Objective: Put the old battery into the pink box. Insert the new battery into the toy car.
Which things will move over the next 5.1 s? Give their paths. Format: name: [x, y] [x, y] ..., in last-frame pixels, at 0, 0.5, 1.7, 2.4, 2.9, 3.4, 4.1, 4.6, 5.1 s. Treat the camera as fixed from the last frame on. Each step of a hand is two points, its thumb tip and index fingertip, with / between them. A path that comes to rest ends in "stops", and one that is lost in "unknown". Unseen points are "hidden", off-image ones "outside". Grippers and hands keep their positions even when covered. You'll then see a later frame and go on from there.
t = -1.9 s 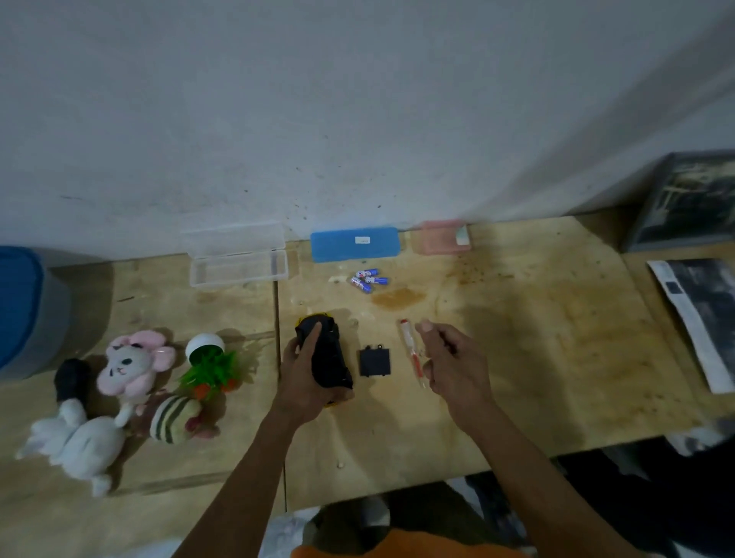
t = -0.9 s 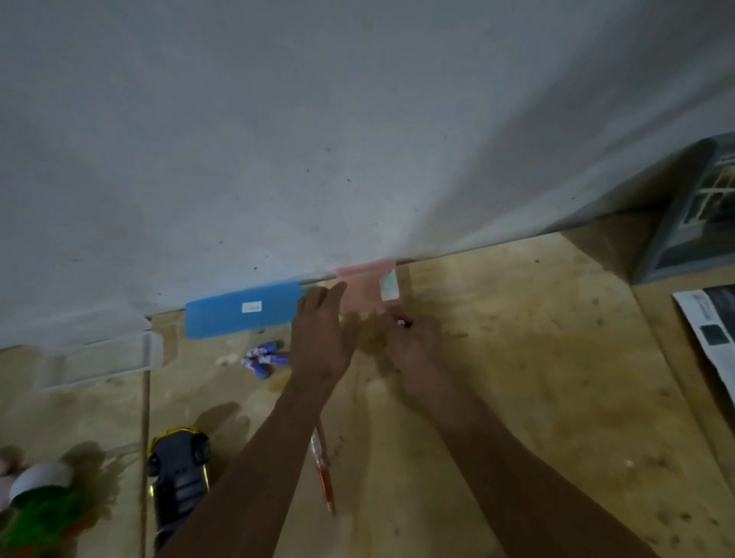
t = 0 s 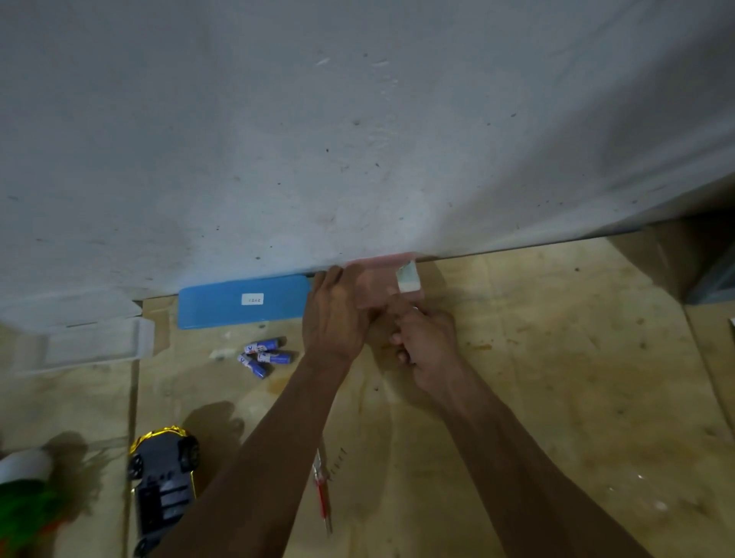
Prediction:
black and yellow toy car: [163, 488] [163, 488] [163, 488] [163, 488] [161, 506] [168, 487] [173, 478] [179, 480] [115, 541]
bunch of blue batteries: [404, 354] [407, 289] [375, 286] stops
blue and white battery: [262, 345] [262, 345] [262, 345] [262, 345] [262, 345] [262, 345] [248, 360] [260, 356] [164, 516]
blue and white battery: [274, 358] [274, 358] [274, 358] [274, 358] [274, 358] hidden hidden hidden outside
left hand: [379, 301]/[360, 272] [381, 311]/[351, 276] [375, 311]/[367, 289] [358, 328]/[350, 286] [168, 530]/[124, 481] [194, 546]/[138, 457] [204, 529]/[132, 450] [212, 535]/[126, 458] outside/[60, 493]
right hand: [389, 299]/[386, 315] [390, 277]/[383, 275] [402, 305]/[403, 295] [391, 321]/[395, 286] [286, 431]/[285, 406] [245, 390]/[253, 363] [227, 358]/[254, 355] [223, 349]/[245, 357] [149, 497]/[128, 520]

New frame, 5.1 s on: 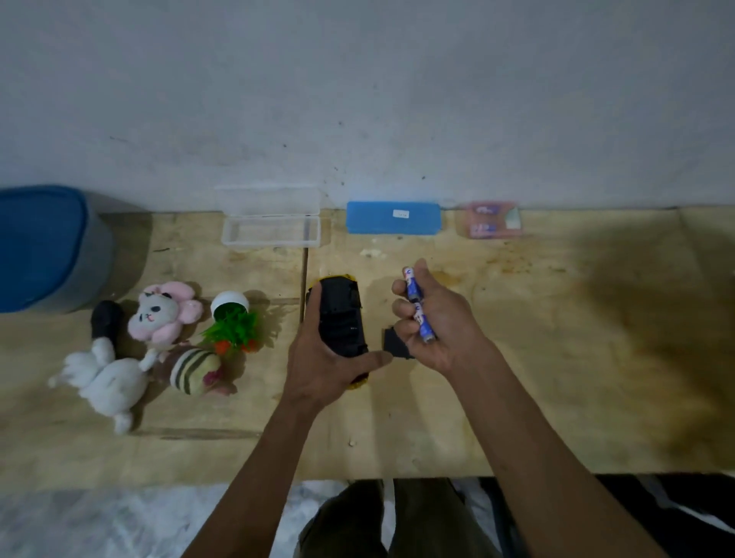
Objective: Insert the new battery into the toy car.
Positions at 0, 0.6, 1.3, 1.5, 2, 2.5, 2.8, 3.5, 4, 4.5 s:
black and yellow toy car: [342, 326] [350, 324] [333, 323] [329, 322] [330, 325] [320, 344] [314, 343] [318, 335] [311, 337] [304, 333]
blue and white battery: [411, 284] [428, 300] [341, 300] [330, 302] [323, 303] [316, 326] [310, 327] [316, 318] hidden hidden
blue and white battery: [423, 323] [444, 350] [408, 300] [403, 302] [401, 299] [406, 328] [394, 319] [336, 277] [295, 304] [291, 313]
blue and white battery: hidden hidden hidden hidden hidden hidden [416, 330] [376, 322] [343, 316] [345, 336]
left hand: [389, 358]/[321, 280] [404, 393]/[337, 260] [386, 394]/[305, 248] [380, 391]/[302, 249] [384, 403]/[305, 245] [375, 404]/[305, 282] [366, 405]/[293, 277] [366, 406]/[296, 268] [362, 409]/[291, 263] [356, 397]/[290, 263]
right hand: [417, 261]/[398, 276] [438, 266]/[412, 296] [359, 289]/[365, 290] [349, 295]/[357, 290] [337, 303]/[352, 301] [393, 280]/[371, 303] [385, 321]/[370, 298] [333, 287]/[326, 277] [282, 322]/[284, 305] [286, 319]/[274, 296]

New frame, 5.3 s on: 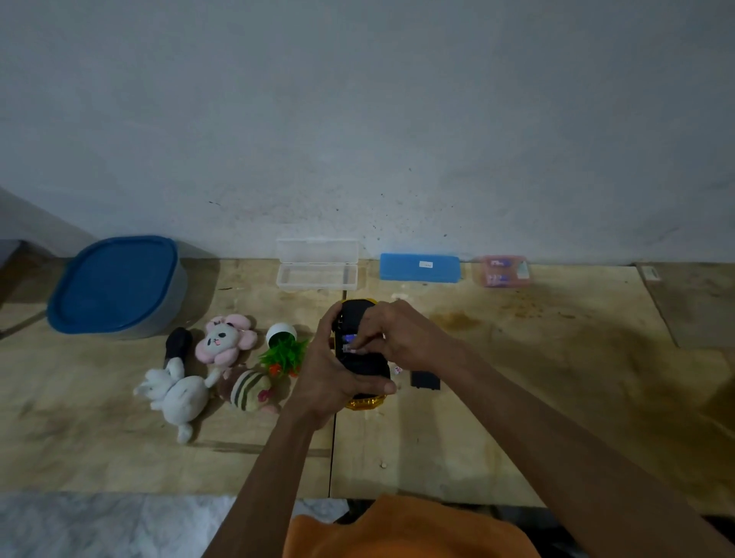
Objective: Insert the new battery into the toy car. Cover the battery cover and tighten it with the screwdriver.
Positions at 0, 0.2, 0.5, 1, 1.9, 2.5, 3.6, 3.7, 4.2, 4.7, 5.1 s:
black and yellow toy car: [361, 351] [354, 358] [336, 373] [339, 392] [379, 341] [367, 347] [382, 358] [384, 358] [391, 366] [381, 380] [379, 379]
blue and white battery: [350, 338] [344, 345] [333, 361] [336, 382] [376, 329] [364, 334] [379, 345] [381, 346] [388, 357] [380, 370] [377, 368]
blue and white battery: [353, 347] [346, 355] [334, 371] [338, 391] [373, 340] [363, 343] [374, 356] [377, 357] [384, 367] [380, 379] [378, 377]
blue and white battery: [396, 368] [396, 368] [396, 368] [392, 371] [398, 349] [364, 357] [378, 374] [383, 374] [393, 382] [398, 377] [397, 371]
left hand: [389, 397]/[353, 308] [384, 402]/[345, 314] [367, 415]/[329, 334] [370, 426]/[325, 354] [407, 394]/[371, 296] [395, 401]/[359, 302] [404, 415]/[375, 312] [409, 415]/[378, 315] [413, 424]/[384, 323] [404, 424]/[373, 343] [406, 420]/[365, 343]
right hand: [357, 348]/[351, 344] [353, 354]/[350, 346] [418, 331]/[419, 329] [399, 372]/[395, 368] [401, 337]/[408, 329] [376, 345]/[386, 342] [380, 345]/[406, 347] [380, 341]/[408, 349] [387, 351]/[411, 321] [442, 372]/[449, 363] [428, 379]/[437, 368]

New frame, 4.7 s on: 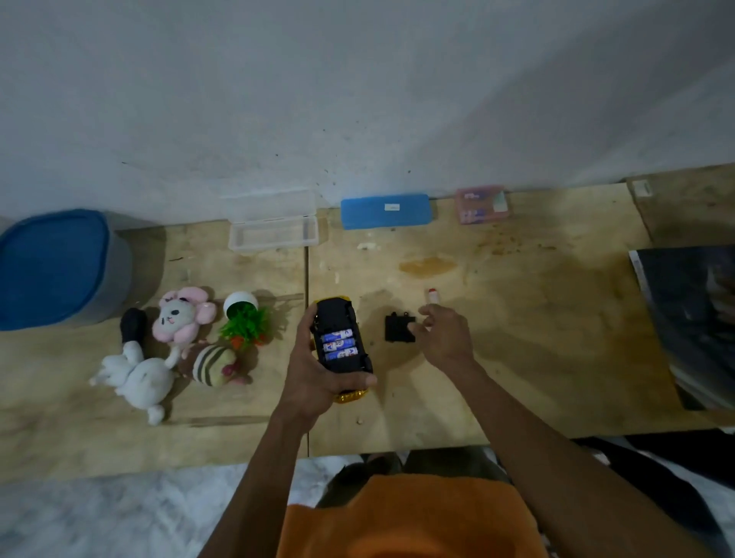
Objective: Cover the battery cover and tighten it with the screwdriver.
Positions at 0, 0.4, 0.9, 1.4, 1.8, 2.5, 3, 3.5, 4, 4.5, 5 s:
black and yellow toy car: [340, 346] [339, 345] [340, 342] [330, 347] [348, 322] [333, 322] [333, 325] [332, 323] [334, 330] [334, 329] [337, 336]
black battery cover: [399, 328] [399, 328] [399, 328] [398, 319] [350, 307] [338, 310] [340, 313] [344, 312] [337, 317] [338, 315] [342, 320]
blue and white battery: [338, 336] [335, 334] [336, 331] [327, 336] hidden hidden hidden [313, 310] hidden hidden hidden
blue and white battery: [339, 345] [338, 343] [339, 340] [328, 345] hidden hidden hidden [314, 322] hidden hidden hidden
blue and white battery: [341, 353] [340, 352] [341, 349] [331, 355] [348, 333] hidden hidden [317, 335] hidden hidden hidden
left hand: [367, 389]/[328, 308] [369, 384]/[322, 307] [370, 383]/[325, 304] [363, 391]/[317, 308] [374, 380]/[337, 273] [361, 385]/[321, 266] [361, 389]/[324, 269] [357, 386]/[323, 272] [359, 391]/[325, 275] [360, 388]/[324, 272] [364, 388]/[328, 277]
right hand: [413, 325]/[420, 313] [400, 332]/[410, 319] [399, 333]/[408, 314] [410, 305]/[407, 310] [360, 286]/[362, 286] [339, 292]/[343, 286] [342, 302]/[344, 290] [344, 297]/[347, 287] [339, 304]/[341, 291] [339, 308]/[343, 284] [347, 312]/[346, 293]

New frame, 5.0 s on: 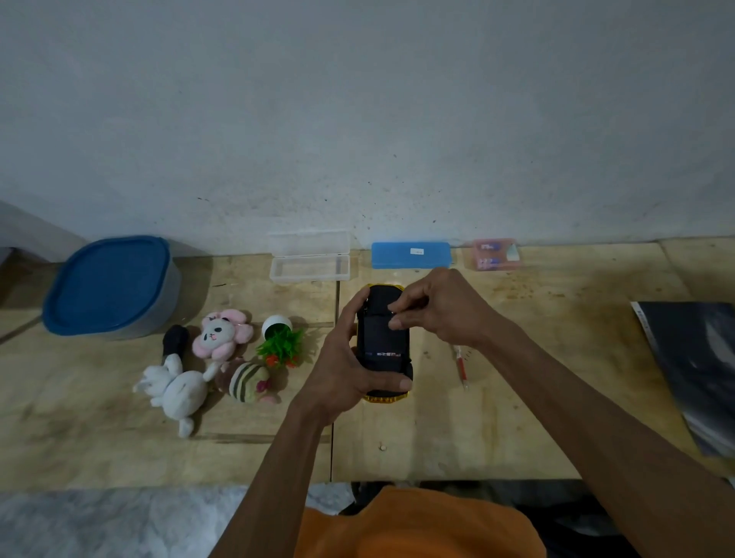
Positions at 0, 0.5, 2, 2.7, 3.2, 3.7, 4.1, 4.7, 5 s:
black and yellow toy car: [384, 342] [389, 344] [381, 340] [373, 339] [369, 336] [372, 342] [383, 355] [390, 327] [404, 330]
black battery cover: [384, 334] [388, 336] [381, 331] [372, 334] [368, 331] [372, 338] [383, 351] [390, 323] [404, 324]
red and clear screwdriver: [459, 364] [459, 364] [459, 364] [459, 364] [459, 364] [459, 364] [457, 335] [441, 242] [459, 243]
left hand: [406, 389]/[378, 292] [413, 392]/[378, 295] [405, 384]/[372, 290] [401, 381]/[365, 289] [375, 330]/[352, 283] [377, 336]/[360, 297] [389, 350]/[372, 314] [398, 322]/[379, 280] [412, 323]/[393, 279]
right hand: [391, 323]/[390, 309] [396, 327]/[395, 313] [384, 315]/[385, 303] [370, 322]/[374, 303] [377, 322]/[379, 308] [441, 312]/[440, 311] [453, 344]/[451, 331] [434, 251]/[453, 218] [448, 257]/[476, 221]

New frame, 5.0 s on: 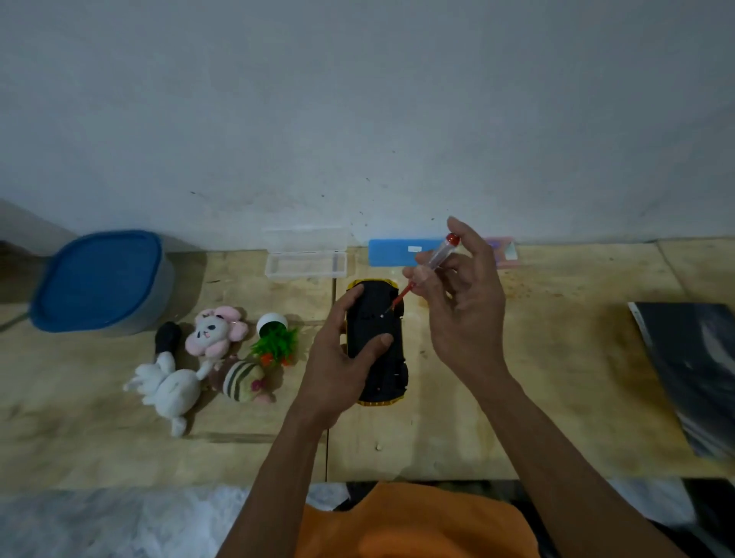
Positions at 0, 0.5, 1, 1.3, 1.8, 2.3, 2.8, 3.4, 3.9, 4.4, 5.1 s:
black and yellow toy car: [376, 342] [349, 370] [356, 370] [358, 372] [356, 374] [348, 368] [343, 363] [347, 361] [345, 362] [346, 364] [339, 364]
black battery cover: [376, 336] [349, 364] [356, 364] [357, 366] [356, 368] [347, 361] [342, 357] [347, 354] [344, 357] [345, 358] [338, 358]
red and clear screwdriver: [423, 272] [373, 348] [386, 350] [385, 357] [355, 381] [331, 365] [317, 354] [321, 351] [329, 349] [328, 356] [319, 358]
left hand: [384, 334]/[362, 285] [358, 361]/[331, 307] [366, 363]/[339, 306] [368, 364]/[340, 308] [367, 364]/[339, 311] [359, 359]/[331, 306] [352, 354]/[324, 301] [357, 351]/[330, 298] [356, 353]/[328, 300] [356, 356]/[328, 302] [358, 362]/[322, 301]
right hand: [420, 265]/[450, 221] [384, 296]/[416, 246] [392, 298]/[424, 248] [391, 303]/[419, 252] [379, 310]/[377, 265] [359, 298]/[365, 256] [354, 293]/[354, 252] [353, 285]/[352, 246] [360, 289]/[359, 250] [361, 286]/[361, 245] [347, 293]/[353, 249]

